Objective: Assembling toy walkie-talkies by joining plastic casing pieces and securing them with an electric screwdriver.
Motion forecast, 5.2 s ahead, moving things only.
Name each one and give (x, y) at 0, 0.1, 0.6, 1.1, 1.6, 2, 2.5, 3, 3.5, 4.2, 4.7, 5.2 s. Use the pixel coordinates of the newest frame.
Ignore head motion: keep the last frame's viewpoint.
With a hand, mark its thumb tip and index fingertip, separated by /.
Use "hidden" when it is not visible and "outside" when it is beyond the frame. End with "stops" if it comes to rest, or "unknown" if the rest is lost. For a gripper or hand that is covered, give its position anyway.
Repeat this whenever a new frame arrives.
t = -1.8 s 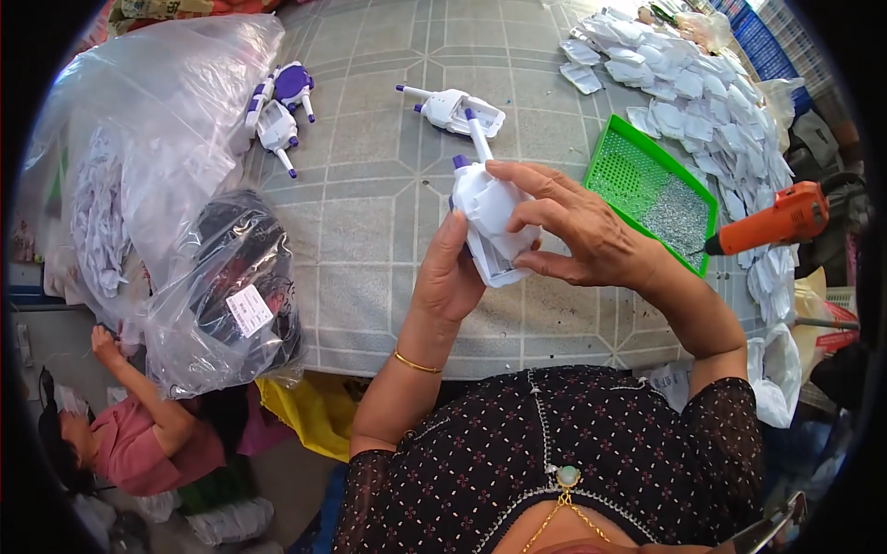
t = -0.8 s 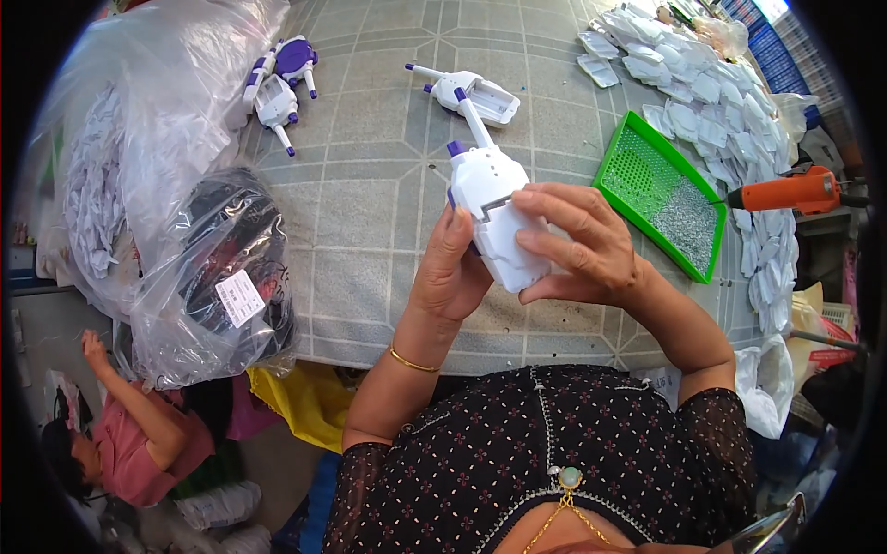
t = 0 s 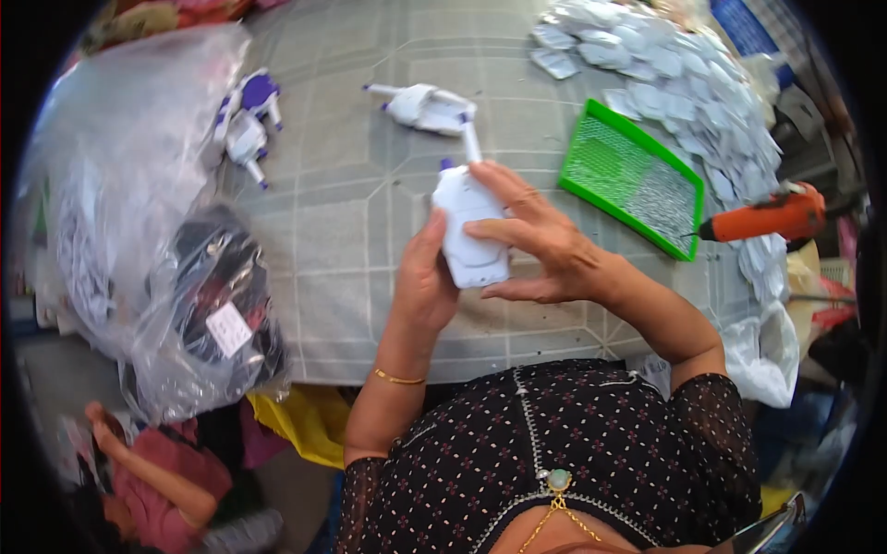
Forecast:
white and purple toy walkie-talkie: (470, 224) (482, 232) (500, 249) (503, 248) (500, 249) (501, 250) (500, 249) (499, 251) (501, 245) (506, 242) (506, 247) (528, 237)
white plastic battery cover: (475, 247) (489, 253) (503, 265) (508, 265) (507, 266) (508, 266) (507, 264) (507, 267) (509, 260) (514, 258) (517, 259) (543, 246)
orange electric screwdriver: (766, 219) (766, 219) (766, 219) (756, 150) (701, 98) (696, 99) (692, 107) (721, 133) (669, 254) (658, 267) (662, 235) (728, 217)
left hand: (434, 205)/(477, 188) (446, 215)/(481, 213) (483, 252)/(474, 230) (506, 300)/(495, 238) (506, 297)/(498, 236) (504, 298)/(496, 237) (505, 298)/(495, 237) (503, 297)/(495, 239) (505, 297)/(497, 236) (511, 298)/(501, 236) (515, 295)/(503, 240) (522, 269)/(522, 233)
right hand: (496, 288)/(478, 225) (504, 292)/(490, 232) (555, 312)/(553, 288) (722, 148)/(726, 131) (651, 87)/(657, 92) (648, 85)/(654, 92) (643, 92)/(652, 100) (689, 113)/(690, 121) (598, 293)/(614, 242) (565, 294)/(585, 267) (597, 273)/(601, 249) (684, 242)/(680, 212)

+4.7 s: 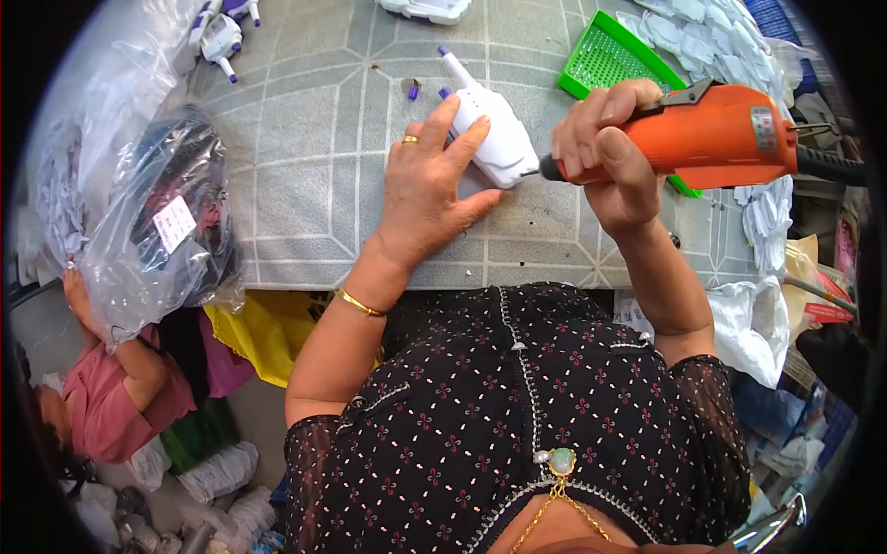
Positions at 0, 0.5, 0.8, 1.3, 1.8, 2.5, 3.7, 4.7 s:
white and purple toy walkie-talkie: (493, 136) (519, 130) (503, 125) (303, 329) hidden hidden hidden hidden
white and purple toy walkie-talkie: (427, 7) (427, 7) (427, 7) outside (376, 171) (503, 108) (562, 106) (551, 134)
white plastic battery cover: (504, 151) (536, 143) (527, 133) (298, 337) hidden hidden hidden hidden
orange electric screwdriver: (679, 136) (748, 134) (692, 84) (801, 137) (801, 137) (763, 114) (803, 151) (743, 66)
left hand: (500, 194)/(490, 125) (510, 168)/(513, 124) (499, 160)/(509, 97) (322, 347)/(301, 316) (337, 216)/(359, 138) (463, 74)/(521, 88) (671, 139)/(672, 114) (554, 180)/(549, 105)
right hand: (606, 144)/(610, 122) (716, 117)/(708, 88) (665, 83)/(698, 64) (442, 23)/outside (444, 212)/(443, 164) (741, 104)/(728, 85) (800, 130)/(785, 121) (691, 33)/(696, 41)

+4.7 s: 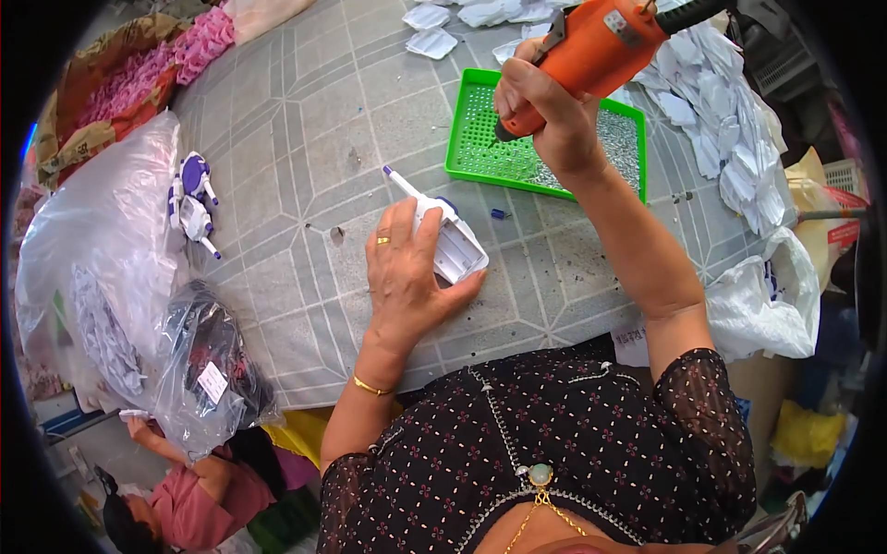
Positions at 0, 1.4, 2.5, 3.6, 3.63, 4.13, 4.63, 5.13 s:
white and purple toy walkie-talkie: (448, 241) (428, 250) (428, 250) (428, 250) (428, 250) (431, 251) (435, 241) (436, 243)
white plastic battery cover: hidden (356, 77) (373, 48) (417, 386) (417, 388) (387, 322) (387, 313) (391, 299)
orange electric screwdriver: (582, 62) (560, 193) (680, 99) stops
left hand: (475, 273)/(438, 213) (370, 269)/(335, 238) (386, 47)/(389, 57) (470, 335)/(448, 310) (468, 334)/(451, 313) (465, 296)/(398, 242) (458, 287)/(404, 224) (458, 292)/(408, 228)
right hand: (507, 69)/(523, 71) (562, 191)/(538, 171) (696, 189)/(759, 152) (473, 335)/(453, 313) (467, 341)/(452, 320) (492, 248)/(462, 234) (475, 275)/(433, 261) (471, 284)/(434, 260)

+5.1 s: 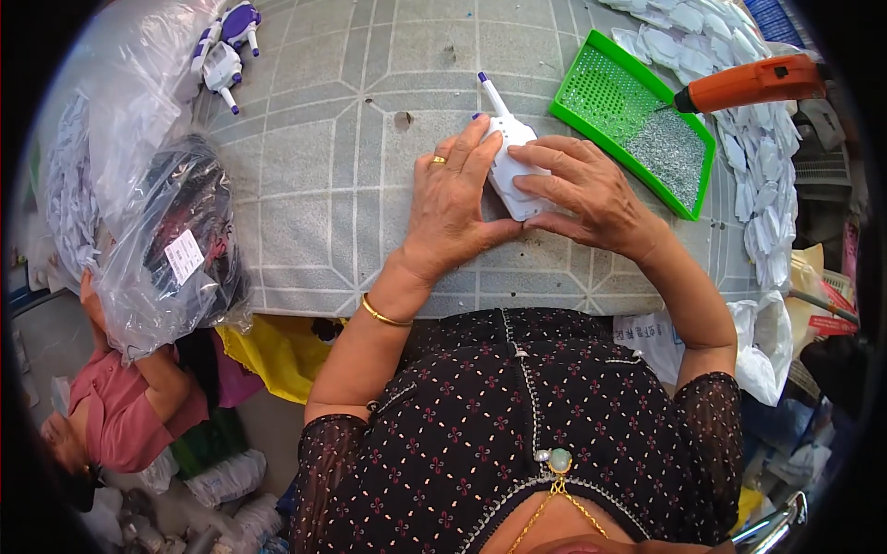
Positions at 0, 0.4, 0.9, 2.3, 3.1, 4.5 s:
white and purple toy walkie-talkie: (517, 166) (519, 168) (514, 163) (490, 170) (454, 149) (478, 163)
white plastic battery cover: (524, 188) (523, 190) (534, 178) (433, 245) (430, 214) (446, 212)
orange electric screwdriver: (753, 83) (753, 83) (753, 83) (727, 103) (739, 123) (686, 171)
left hand: (516, 225)/(501, 138) (522, 232)/(506, 141) (521, 227)/(497, 138) (443, 133)/(507, 142) (394, 120)/(468, 115) (434, 129)/(495, 133)
right hand: (540, 220)/(522, 180) (544, 226)/(527, 194) (537, 205)/(530, 149) (680, 91)/(686, 75) (696, 90)/(680, 66) (637, 191)/(612, 139)

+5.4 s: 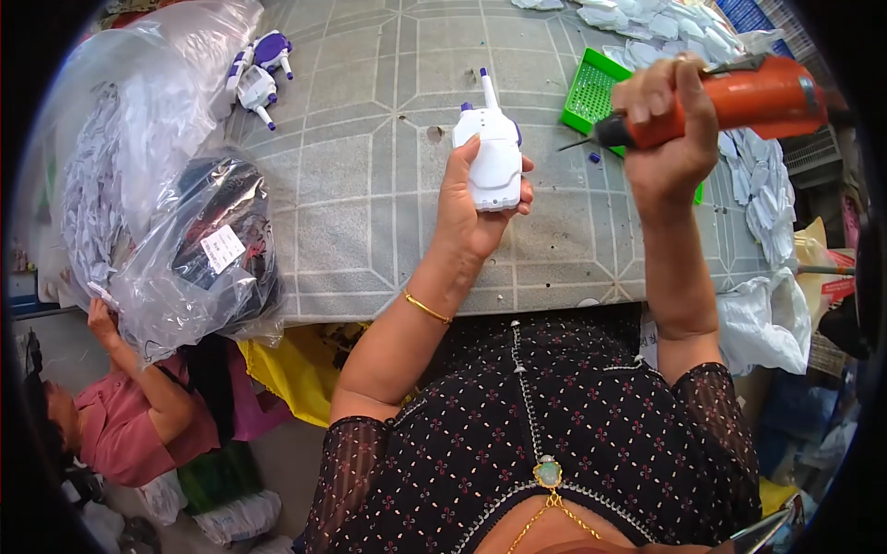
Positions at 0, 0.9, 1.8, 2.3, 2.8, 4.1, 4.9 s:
white and purple toy walkie-talkie: (491, 158) (361, 369) hidden hidden hidden hidden hidden
white and purple toy walkie-talkie: (238, 68) (238, 68) (316, 80) (413, 47) (456, 223) (522, 233) (463, 229)
purple-faced toy walkie-talkie: (270, 50) (270, 50) (353, 40) (389, 35) (399, 46) stops
white and purple toy walkie-talkie: (256, 89) (256, 89) (329, 81) (388, 81) (379, 88) stops
white plastic battery cover: (495, 175) (361, 377) hidden hidden hidden hidden hidden
white plastic battery cover: hidden hidden hidden hidden hidden (629, 262) (477, 237)
orange electric screwdriver: (721, 102) (752, 117) stops
left hand: (466, 135)/(506, 140) (363, 373)/(354, 356) (384, 360)/(368, 348) (391, 342)/(373, 305) (429, 242)/(454, 175) (479, 206)/(536, 207) (420, 223)/(463, 193)
right hand: (681, 67)/(671, 86) (551, 92)/(565, 37) (341, 99)/(311, 63) (441, 37)/(436, 51) (569, 253)/(552, 248) (645, 254)/(661, 238) (500, 273)/(479, 225)

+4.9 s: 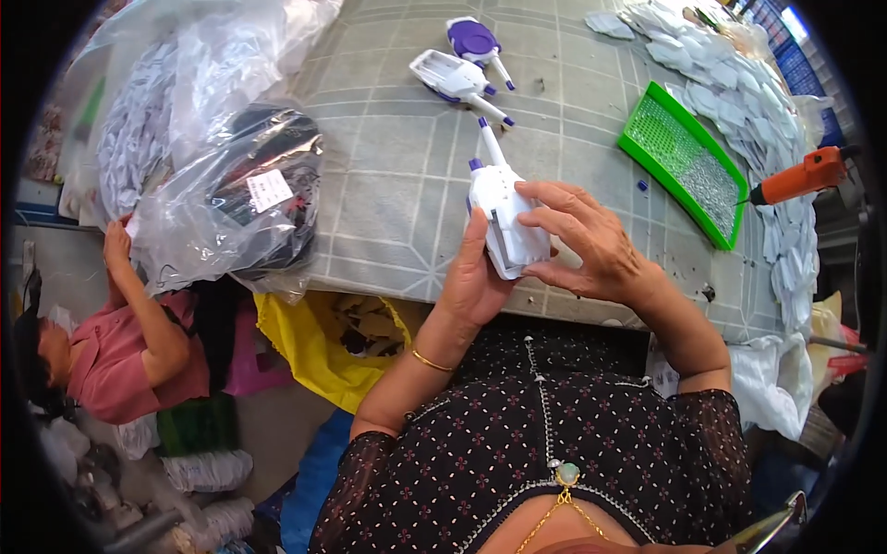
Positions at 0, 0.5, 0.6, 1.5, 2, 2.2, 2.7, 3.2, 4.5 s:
white and purple toy walkie-talkie: (507, 219) (505, 217) (508, 218) (509, 222) (502, 221) (501, 219) (537, 221) (585, 216) (578, 203)
white plastic battery cover: (520, 229) (514, 246) (519, 247) (525, 248) (520, 246) (517, 246) (537, 247) (554, 236) (555, 235)
orange electric screwdriver: (802, 177) (802, 177) (802, 177) (802, 177) (802, 177) (802, 177) (802, 177) (802, 177) (739, 110)
left hand: (467, 206)/(511, 188) (459, 209)/(512, 189) (463, 210)/(518, 193) (477, 208)/(524, 195) (472, 212)/(529, 197) (464, 213)/(520, 197) (505, 214)/(536, 204) (547, 272)/(546, 226) (555, 274)/(551, 228)
right hand: (535, 269)/(525, 216) (536, 289)/(528, 239) (535, 287)/(529, 236) (546, 289)/(533, 234) (547, 282)/(532, 224) (544, 286)/(529, 239) (551, 280)/(542, 205) (651, 244)/(682, 209) (698, 90)/(700, 97)

